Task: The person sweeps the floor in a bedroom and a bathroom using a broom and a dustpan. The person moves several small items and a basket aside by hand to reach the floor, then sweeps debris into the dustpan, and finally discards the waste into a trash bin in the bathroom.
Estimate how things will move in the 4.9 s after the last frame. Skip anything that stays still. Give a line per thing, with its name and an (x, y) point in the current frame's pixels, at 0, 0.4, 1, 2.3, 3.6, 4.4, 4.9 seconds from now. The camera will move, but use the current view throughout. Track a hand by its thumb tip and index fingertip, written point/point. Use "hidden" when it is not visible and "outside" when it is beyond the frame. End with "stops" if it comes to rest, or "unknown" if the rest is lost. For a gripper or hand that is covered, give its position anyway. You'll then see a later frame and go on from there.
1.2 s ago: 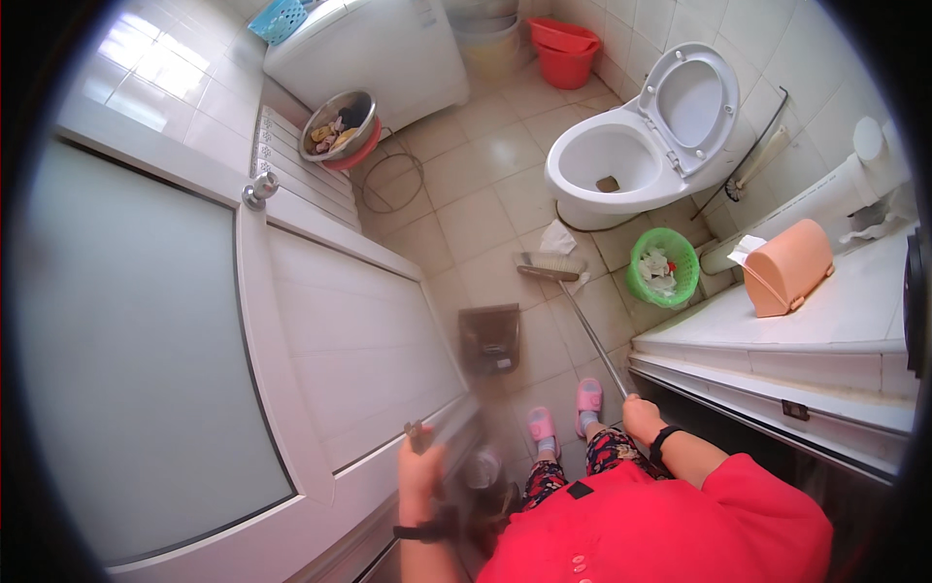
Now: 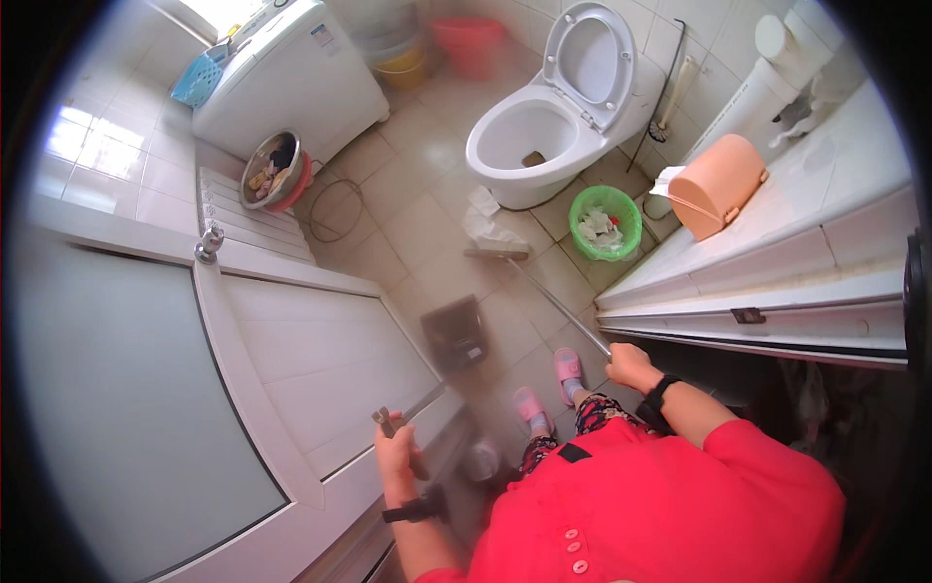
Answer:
long-handled broom: (513, 262) (539, 274) (480, 242) (449, 356) (535, 373) (642, 476) (691, 538)
brown long-handled dustpan: (456, 335) (462, 341) (480, 341) (434, 351) (549, 378) (626, 480) (673, 540)
left hand: (410, 424)/(400, 412) (432, 433)/(421, 417) (441, 426)/(432, 414) (457, 393)/(435, 365) (496, 443)/(498, 401) (637, 517)/(665, 498) (704, 573)/(713, 563)
right hand: (612, 364)/(618, 360) (655, 405)/(662, 401) (562, 311)/(566, 310) (405, 415)/(408, 395) (649, 509)/(649, 504) outside outside

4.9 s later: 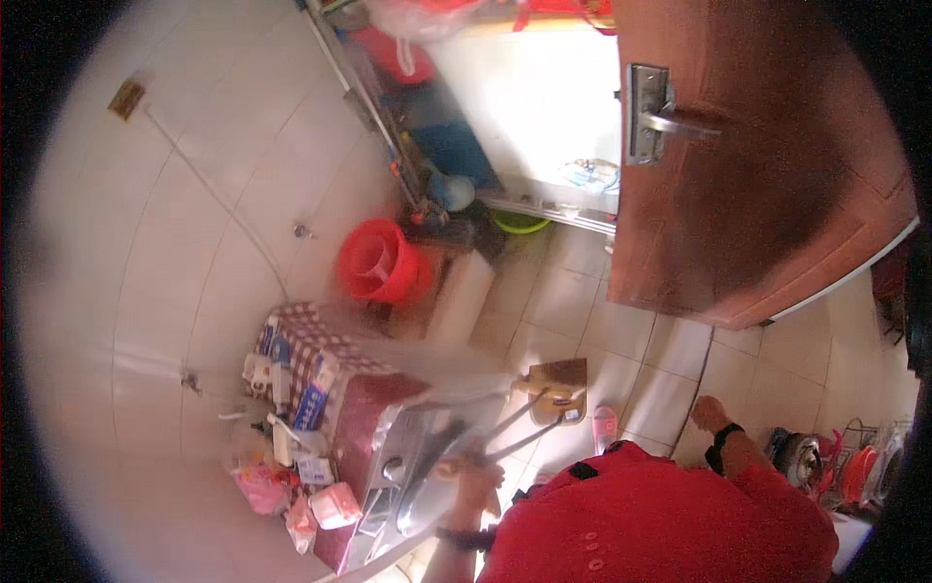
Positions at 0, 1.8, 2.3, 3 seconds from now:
long-handled broom: (533, 399) (577, 208) hidden hidden
brown long-handled dustpan: (559, 395) (584, 240) hidden hidden
left hand: (499, 464)/(491, 445) (478, 523)/(479, 521) (540, 570)/(544, 568) outside
right hand: (693, 409)/(695, 418) (683, 341)/(689, 343) (512, 439)/(513, 431) outside

